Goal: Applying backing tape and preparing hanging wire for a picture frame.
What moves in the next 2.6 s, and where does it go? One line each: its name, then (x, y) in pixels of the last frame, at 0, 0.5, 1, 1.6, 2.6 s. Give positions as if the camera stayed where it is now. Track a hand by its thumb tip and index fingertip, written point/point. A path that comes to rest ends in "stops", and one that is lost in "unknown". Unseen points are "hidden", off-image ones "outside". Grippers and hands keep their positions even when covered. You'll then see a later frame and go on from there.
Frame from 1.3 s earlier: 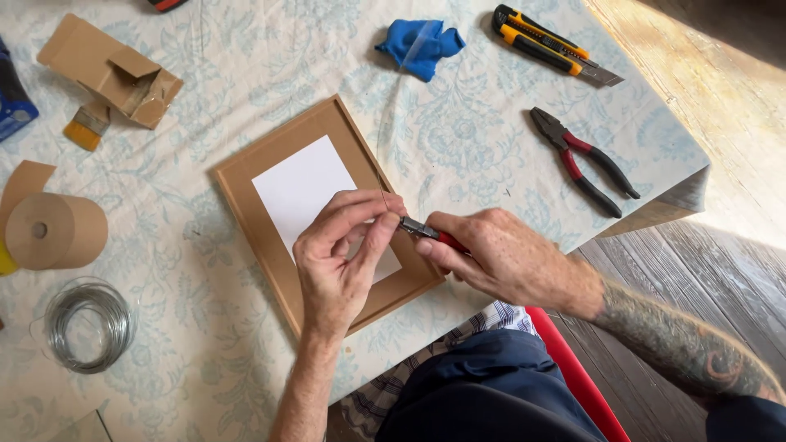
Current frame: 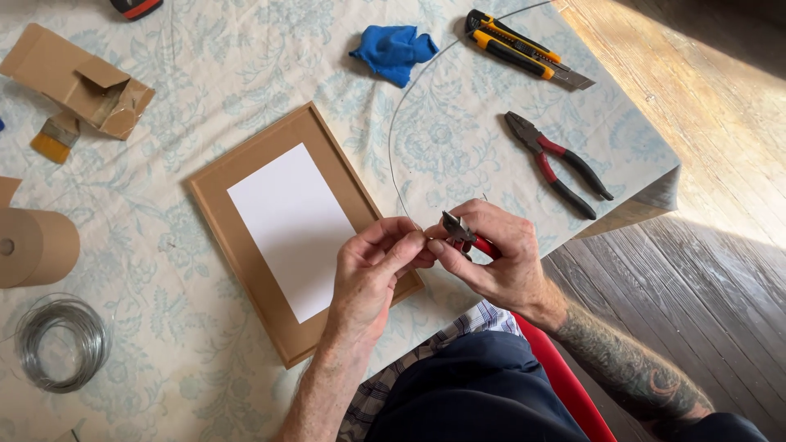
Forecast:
small red-handled pliers: (468, 236) (516, 208) (511, 192) (511, 189) hidden
cut length of thin wire: (391, 141) (424, 162) (468, 167) (412, 132) (468, 155)
left hand: (419, 236)/(421, 232) (460, 225)/(459, 219) (471, 213)/(467, 208) (459, 211)/(462, 205) (457, 194)/(465, 191)
right hand: (425, 241)/(436, 242) (477, 221)/(486, 219) (482, 211)/(488, 215) (504, 211)/(516, 184) (465, 169)/(485, 160)

